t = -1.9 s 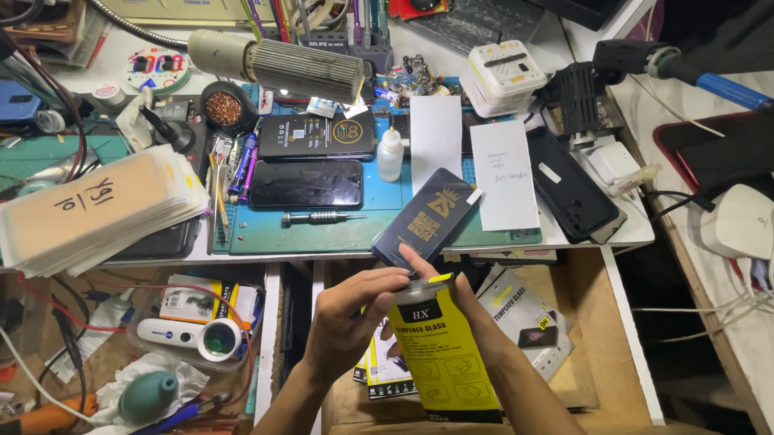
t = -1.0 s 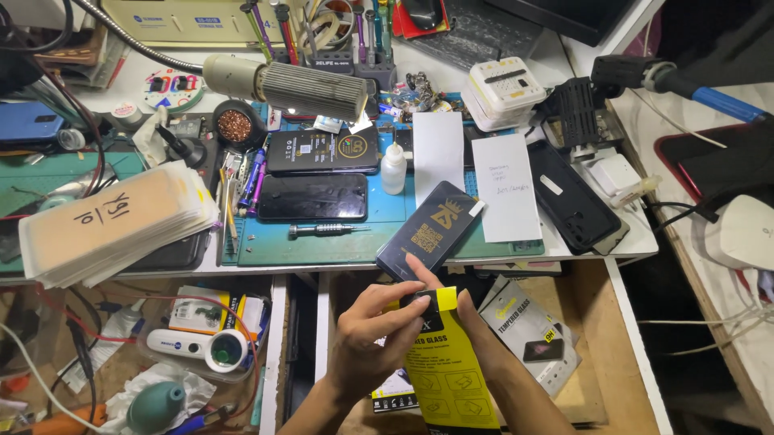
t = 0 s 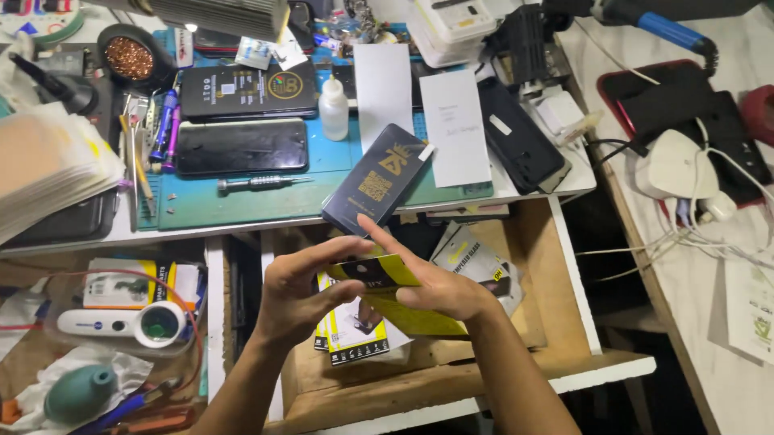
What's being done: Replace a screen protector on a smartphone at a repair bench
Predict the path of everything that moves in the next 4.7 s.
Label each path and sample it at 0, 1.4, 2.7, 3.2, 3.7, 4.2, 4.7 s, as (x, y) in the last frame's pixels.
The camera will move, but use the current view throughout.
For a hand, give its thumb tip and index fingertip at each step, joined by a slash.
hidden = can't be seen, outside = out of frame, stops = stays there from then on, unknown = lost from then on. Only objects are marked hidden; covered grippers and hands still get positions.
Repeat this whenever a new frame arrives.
yellow tempered glass package: (397, 296) (486, 303) (340, 235) (421, 257) (491, 276) (536, 264) (451, 278)
yellow and white tempered glass packages: (356, 326) (343, 307) hidden hidden hidden hidden hidden
grey-white tempered glass package: (476, 266) (455, 258) hidden hidden hidden hidden hidden
left hand: (367, 288)/(362, 242) (346, 283)/(328, 261) (311, 284)/(303, 203) (381, 297)/(377, 210) (420, 300)/(451, 261) (369, 255)/(375, 247) (414, 375)/(404, 263)
right hand: (424, 314)/(377, 228) (477, 295)/(480, 276) unknown

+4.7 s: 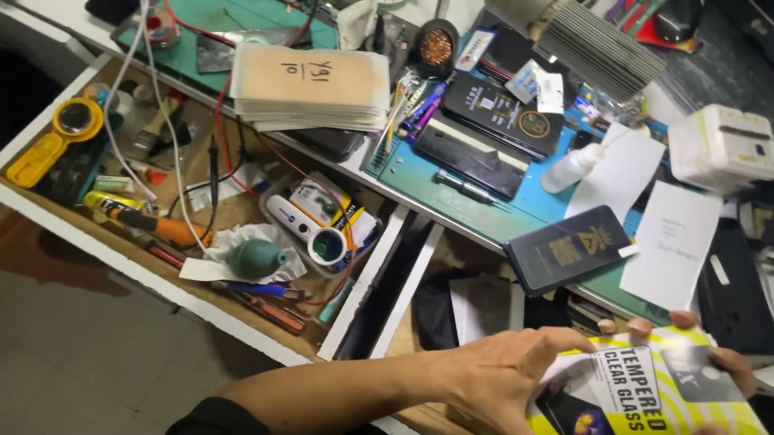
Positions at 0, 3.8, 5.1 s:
bunch of translucent white sleeves: (484, 307) (484, 307) (558, 373)
left hand: outside/(589, 344) (290, 256)/(259, 262) (569, 413)/outside
right hand: (689, 393)/(711, 366) (601, 381)/(529, 375) (586, 395)/(514, 384)

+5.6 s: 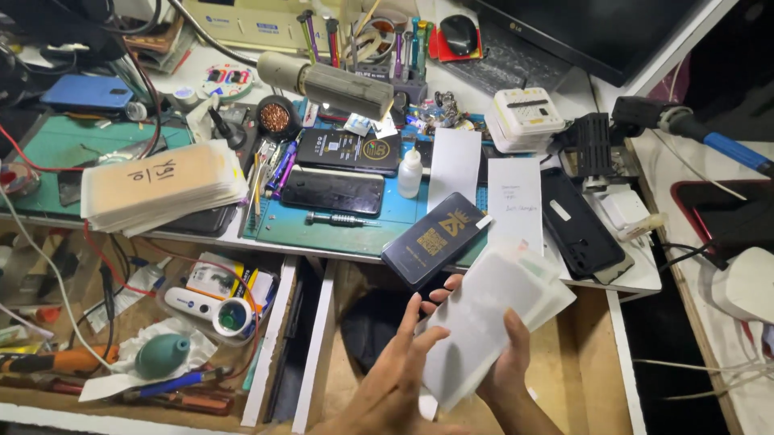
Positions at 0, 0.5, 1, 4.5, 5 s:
bunch of translucent white sleeves: (490, 324) (463, 311) (450, 304) (116, 191) (116, 191)
left hand: (462, 428)/(440, 326) (425, 371)/(420, 326) unknown
right hand: (509, 317)/(454, 286) (451, 347)/(433, 294) (438, 328)/(427, 281) outside/(552, 425) (477, 274)/(502, 241)

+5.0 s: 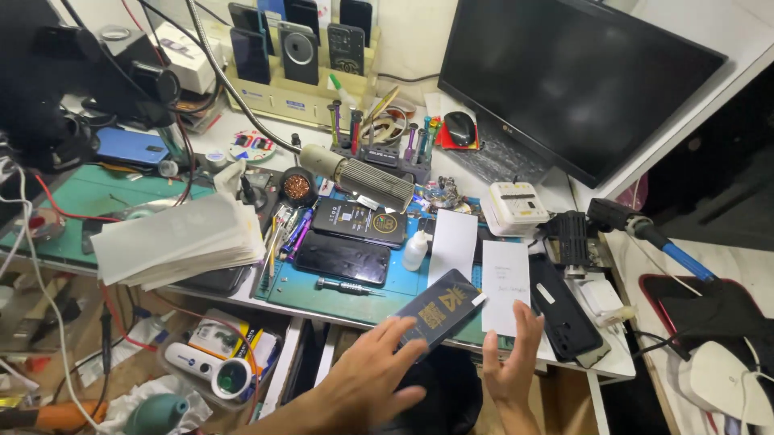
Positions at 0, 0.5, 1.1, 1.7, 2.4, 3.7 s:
clear glass screen protector with white tab: (438, 312) (438, 312) (438, 312) (438, 312) (438, 312) (421, 326)
smartphone with gold crown logo film: (435, 312) (435, 312) (435, 312) (435, 312) (435, 312) (420, 324)
left hand: (419, 398)/(425, 354) (430, 357)/(412, 321) (393, 313)/(397, 295) (307, 293)/(325, 289) (404, 331)/(386, 302) (386, 352)/(404, 318)
right hand: (490, 335)/(514, 307) (494, 334)/(524, 301) (509, 335)/(542, 307) (513, 329)/(546, 303) (514, 335)/(547, 309) (526, 345)/(556, 315)

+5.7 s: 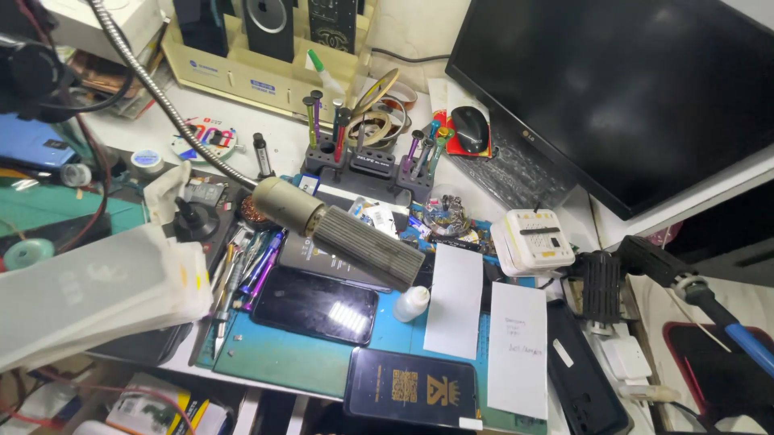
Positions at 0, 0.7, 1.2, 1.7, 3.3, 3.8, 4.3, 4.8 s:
clear glass screen protector with white tab: (411, 390) (411, 390) (411, 390) (423, 377) (433, 387) (402, 381) (323, 320) (327, 302)

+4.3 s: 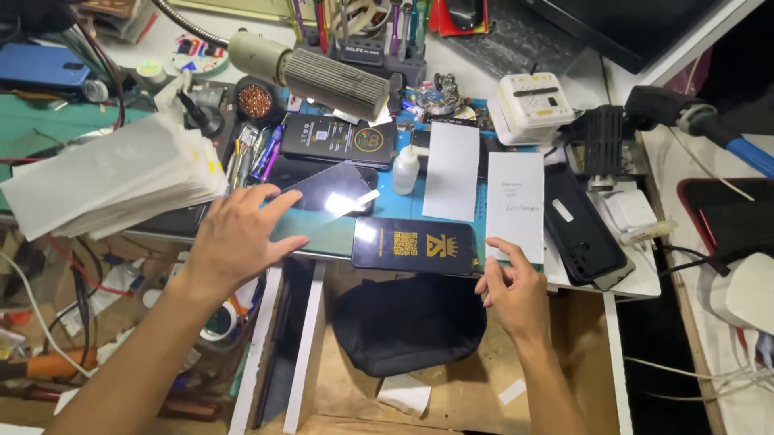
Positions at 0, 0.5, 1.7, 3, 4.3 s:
smartphone with gold crown logo film: (414, 245) (414, 245) (431, 247) (417, 273) (406, 296)
left hand: (300, 244)/(300, 197) (302, 224)/(312, 186) (414, 285)/(416, 236) (376, 315)/(366, 271) (371, 306)/(427, 316)
right hand: (492, 263)/(484, 244) (483, 269)/(475, 251) (483, 269)/(475, 253) (493, 256)/(478, 241) (447, 288)/(399, 285)

